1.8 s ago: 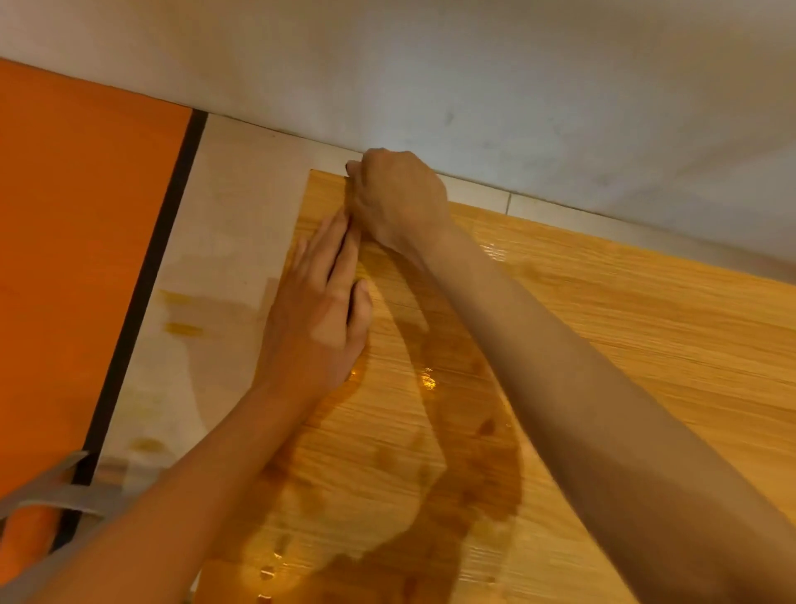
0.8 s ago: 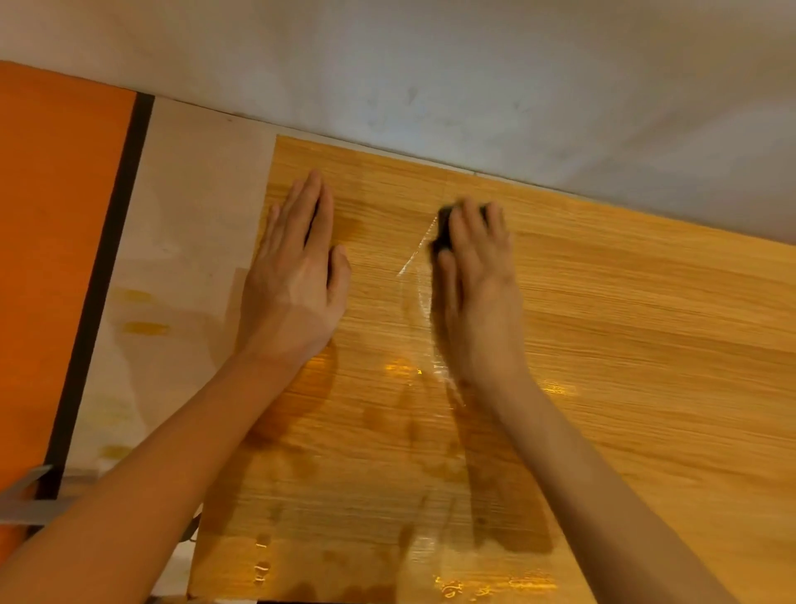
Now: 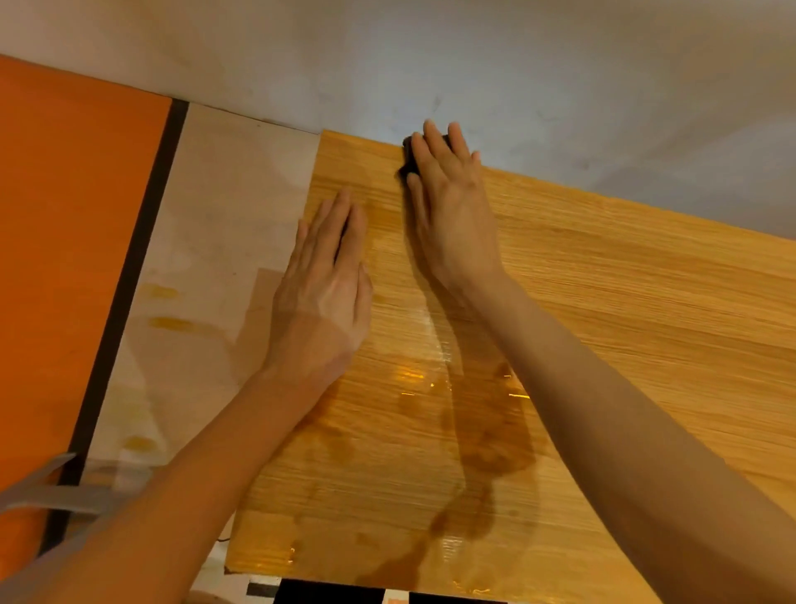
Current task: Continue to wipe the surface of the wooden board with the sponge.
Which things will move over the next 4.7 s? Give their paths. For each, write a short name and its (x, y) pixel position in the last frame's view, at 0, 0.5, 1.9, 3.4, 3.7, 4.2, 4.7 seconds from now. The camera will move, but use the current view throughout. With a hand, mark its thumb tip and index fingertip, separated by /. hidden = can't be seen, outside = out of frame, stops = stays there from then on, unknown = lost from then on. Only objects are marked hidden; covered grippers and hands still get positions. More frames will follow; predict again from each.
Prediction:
black sponge: (420, 156) (399, 189) (587, 333) (416, 458) (459, 316) (489, 339) (534, 391)
left hand: (358, 259)/(350, 203) (347, 313)/(336, 251) (344, 320)/(337, 261) (330, 395)/(320, 335) stops
right hand: (419, 172)/(423, 135) (395, 207)/(400, 167) (576, 352)/(593, 316) (399, 497)/(401, 447) (446, 338)/(452, 293) (481, 357)/(483, 313) (524, 412)/(529, 366)

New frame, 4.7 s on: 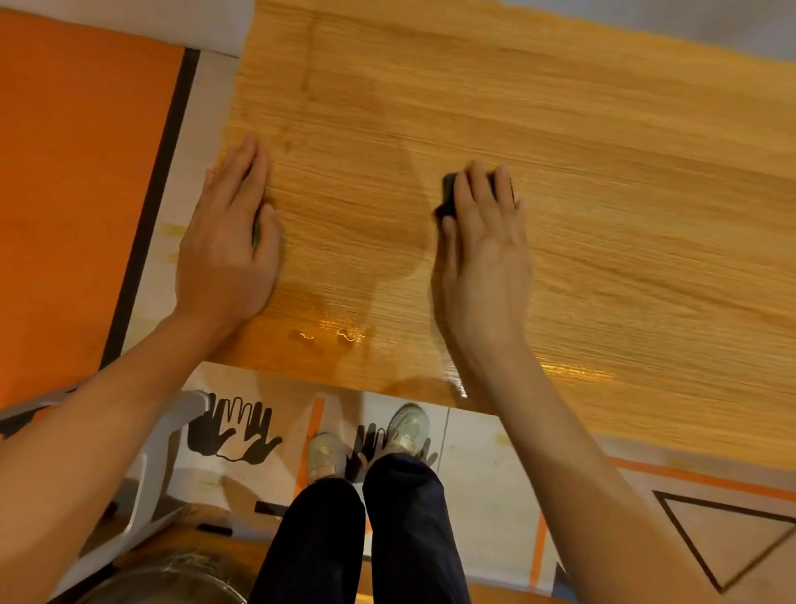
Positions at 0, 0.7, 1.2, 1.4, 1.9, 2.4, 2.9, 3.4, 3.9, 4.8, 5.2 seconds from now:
black sponge: (469, 197) (563, 309) (354, 277) (500, 309) (525, 347) (454, 355) (424, 377) (341, 366) (302, 363) (280, 362) (180, 335)
left hand: (267, 202)/(256, 146) (235, 270)/(239, 216) (235, 268)/(238, 216) (234, 266)/(237, 214) (231, 264)/(237, 214) (231, 263)/(239, 214) (226, 274)/(231, 221) (190, 327)/(165, 279) (192, 326)/(168, 279) (116, 366)/(182, 314) (162, 375)/(169, 332)
right hand: (457, 214)/(466, 175) (549, 335)/(563, 294) (350, 300)/(346, 257) (491, 328)/(508, 289) (512, 363)/(522, 329) (450, 364)/(448, 329) (425, 402)/(425, 352) (362, 397)/(336, 361) (316, 386)/(294, 352) (291, 392)/(269, 354) (185, 344)/(168, 315)

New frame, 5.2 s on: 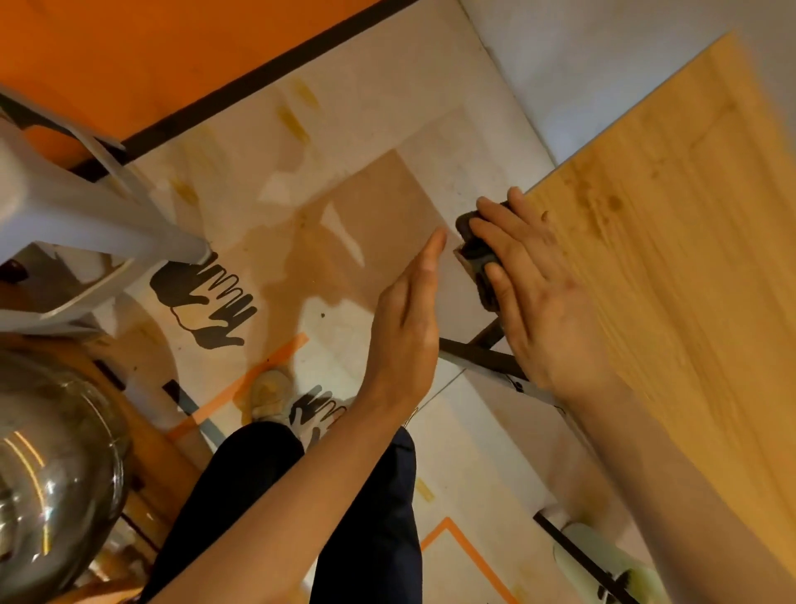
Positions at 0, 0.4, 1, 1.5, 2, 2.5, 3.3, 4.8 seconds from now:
black sponge: (485, 247) (509, 211) (539, 188) (518, 187) (561, 175) (530, 172) (586, 126) (641, 94)
left hand: (428, 262)/(451, 229) (456, 274)/(449, 232) (489, 226)/(461, 175) (483, 222)/(460, 183) (526, 217)/(499, 170) (529, 219)/(506, 165) (550, 225)/(513, 168) (610, 192)/(575, 127)
right hand: (494, 261)/(481, 220) (510, 184)/(501, 205) (526, 215)/(514, 180) (508, 218)/(499, 170) (556, 210)/(544, 165) (548, 162)/(530, 169) (585, 127)/(569, 155) (626, 113)/(624, 83)

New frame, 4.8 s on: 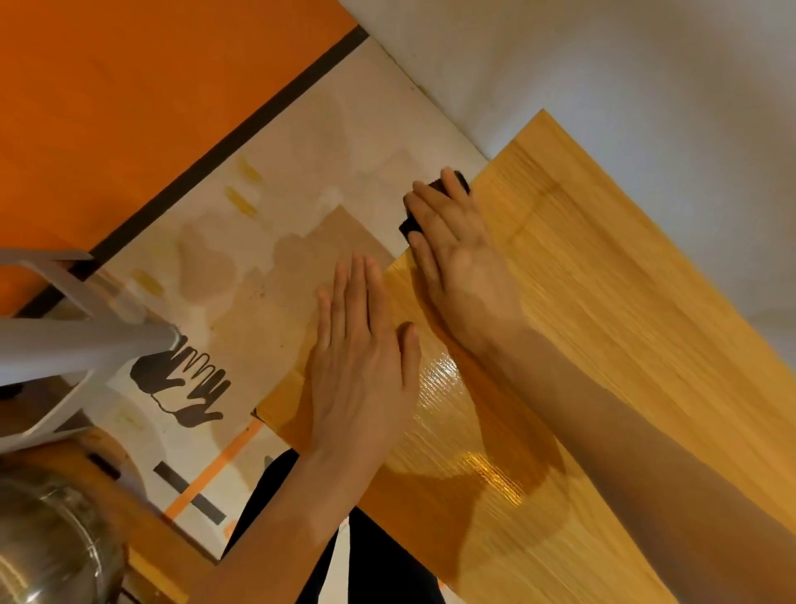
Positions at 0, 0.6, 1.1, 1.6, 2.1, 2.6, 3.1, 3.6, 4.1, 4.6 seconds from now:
black sponge: (433, 207) (427, 225) (517, 199) (556, 211) (541, 115) (587, 153) (577, 174) (435, 288) (399, 455) (406, 475)
left hand: (408, 316)/(365, 256) (439, 288)/(391, 229) (439, 286)/(390, 229) (479, 249)/(442, 191) (476, 246)/(443, 191) (468, 248)/(441, 188) (371, 297)/(355, 241) (327, 362)/(337, 302) (355, 466)/(394, 408) (378, 461)/(416, 412)
right hand: (417, 231)/(419, 195) (405, 220)/(425, 234) (501, 235)/(502, 192) (539, 251)/(540, 206) (549, 128)/(543, 96) (561, 169)/(577, 134) (561, 191)/(577, 155) (409, 327)/(431, 273) (339, 488)/(391, 433) (395, 498)/(413, 443)

